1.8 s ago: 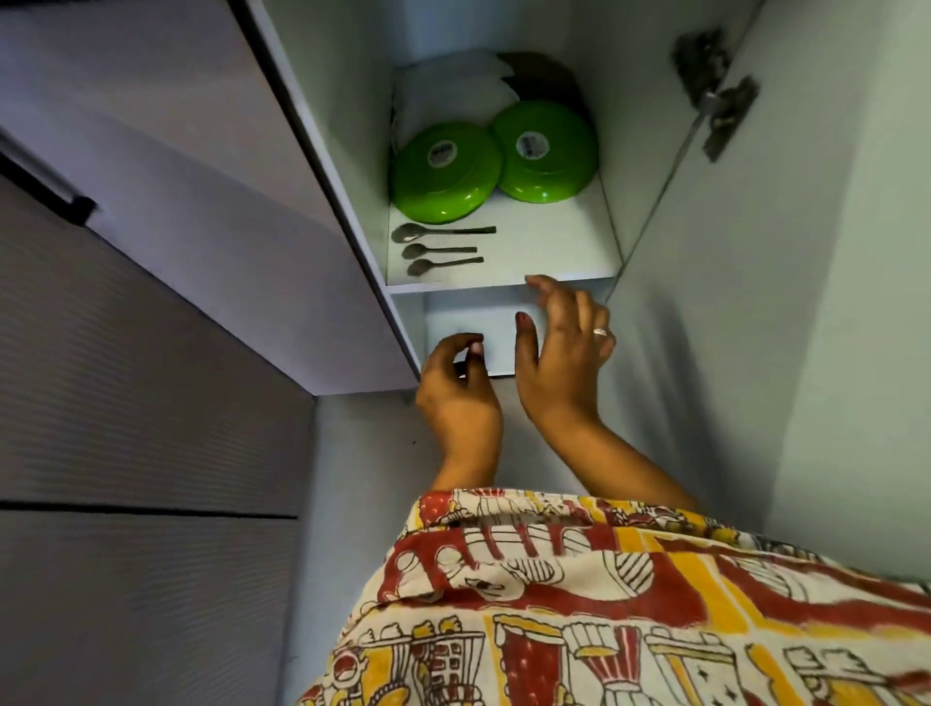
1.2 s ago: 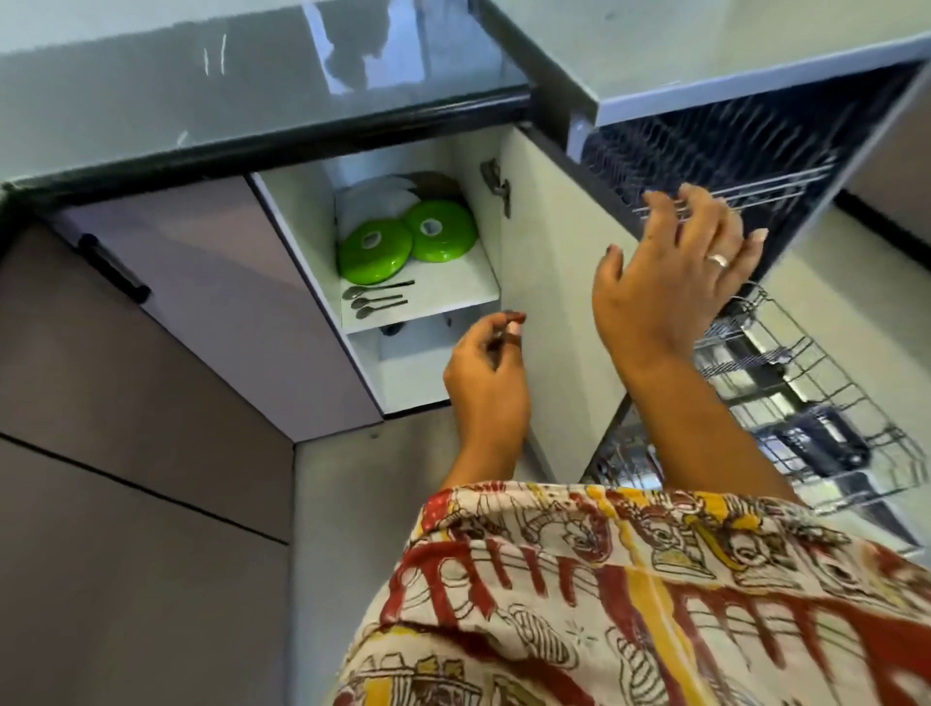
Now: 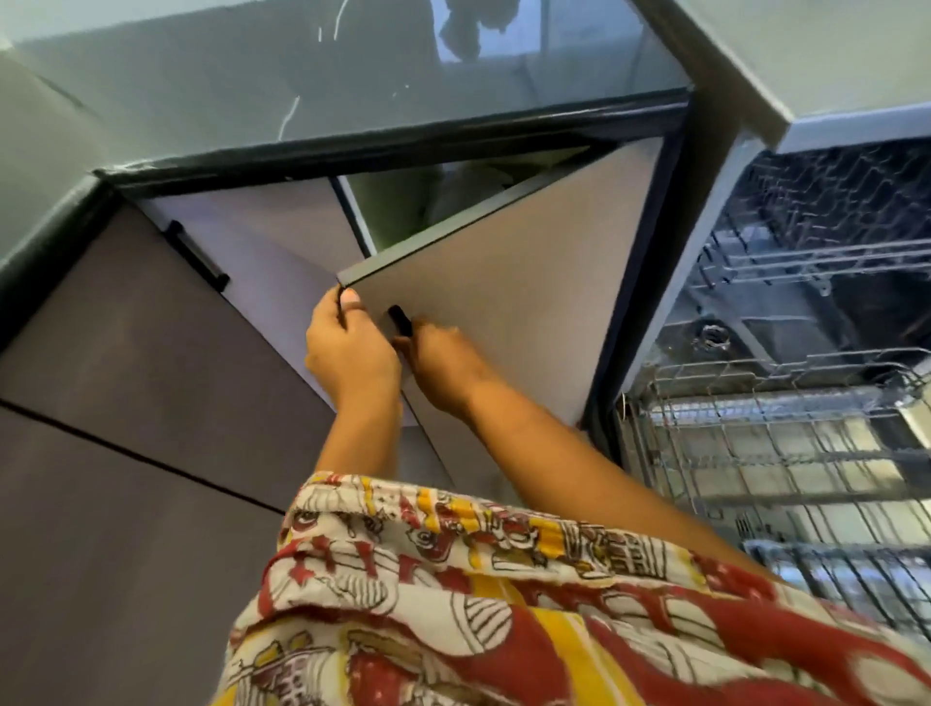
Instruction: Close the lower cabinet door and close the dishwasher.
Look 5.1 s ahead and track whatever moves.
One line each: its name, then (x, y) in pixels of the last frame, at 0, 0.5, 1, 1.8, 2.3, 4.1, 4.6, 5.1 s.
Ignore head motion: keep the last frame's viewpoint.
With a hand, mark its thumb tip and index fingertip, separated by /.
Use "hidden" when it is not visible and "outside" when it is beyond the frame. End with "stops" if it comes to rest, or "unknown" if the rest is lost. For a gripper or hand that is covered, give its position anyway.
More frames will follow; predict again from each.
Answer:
mauve cabinet door with black handle: (509, 306) (520, 288) (540, 288) (525, 378) stops
large wire dishwasher rack: (793, 480) (793, 480) (793, 480) (793, 480) (793, 480) (753, 331) (715, 302) (726, 300)
left hand: (339, 290)/(351, 294) (370, 240)/(350, 227) (380, 216)/(358, 194) (578, 367)/(538, 315) (821, 578)/(794, 510) unknown
right hand: (392, 331)/(397, 333) (366, 262)/(365, 271) (379, 241)/(383, 241) (571, 384)/(572, 396) outside (818, 363)/(811, 383) unknown

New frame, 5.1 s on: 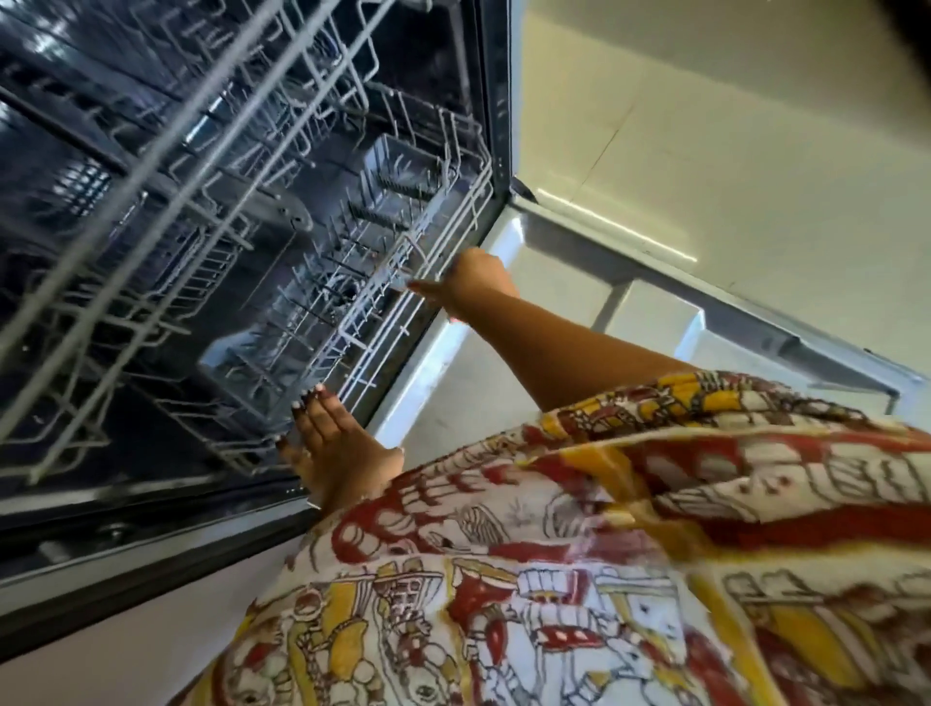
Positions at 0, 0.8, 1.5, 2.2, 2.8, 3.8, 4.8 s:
large wire dishwasher rack: (284, 262) (294, 305) (294, 305) (294, 305) (294, 305) hidden hidden
stainless steel dishwasher door: (596, 378) (596, 378) (596, 378) (712, 550) outside hidden hidden
left hand: (393, 437)/(313, 388) (670, 684)/(569, 677) outside outside/(772, 695) outside unknown
right hand: (401, 281)/(444, 293) (831, 522)/(844, 509) (848, 611)/(818, 604) (884, 618)/(822, 615) outside unknown

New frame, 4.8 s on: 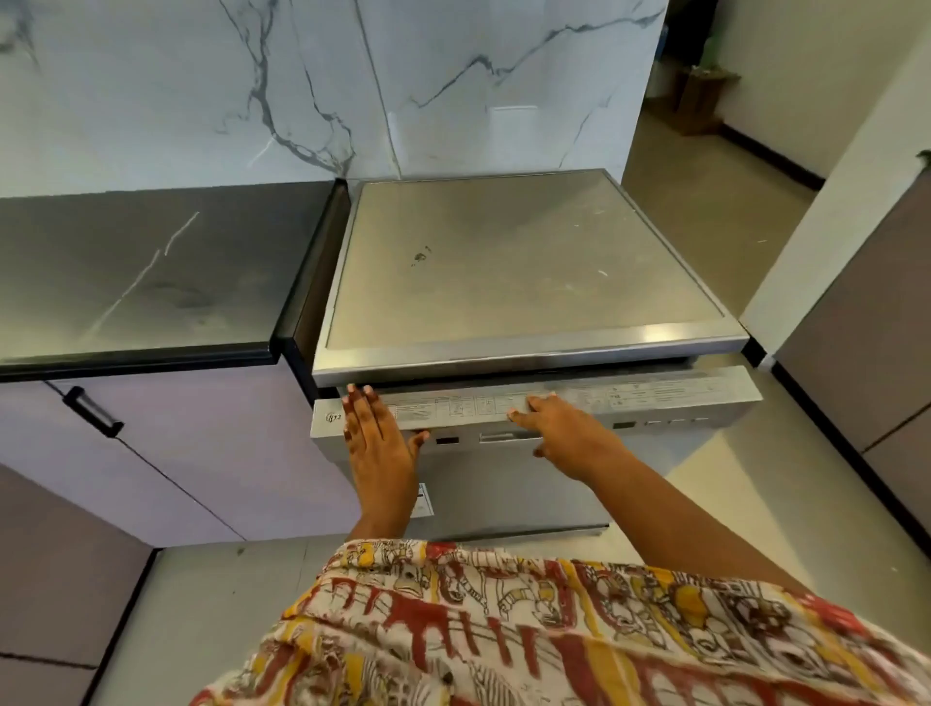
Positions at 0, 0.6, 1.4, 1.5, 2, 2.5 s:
stainless steel dishwasher door: (531, 459) (509, 432) (496, 425) stops
left hand: (433, 426)/(369, 389) (423, 401)/(401, 346) (420, 397)/(402, 349) (420, 396)/(401, 348) (421, 398)/(403, 352) (401, 381)/(403, 332)
right hand: (541, 442)/(512, 405) (536, 357)/(516, 318) (538, 355)/(520, 316) (538, 356)/(519, 315) (537, 367)/(524, 325) (520, 354)/(519, 334)

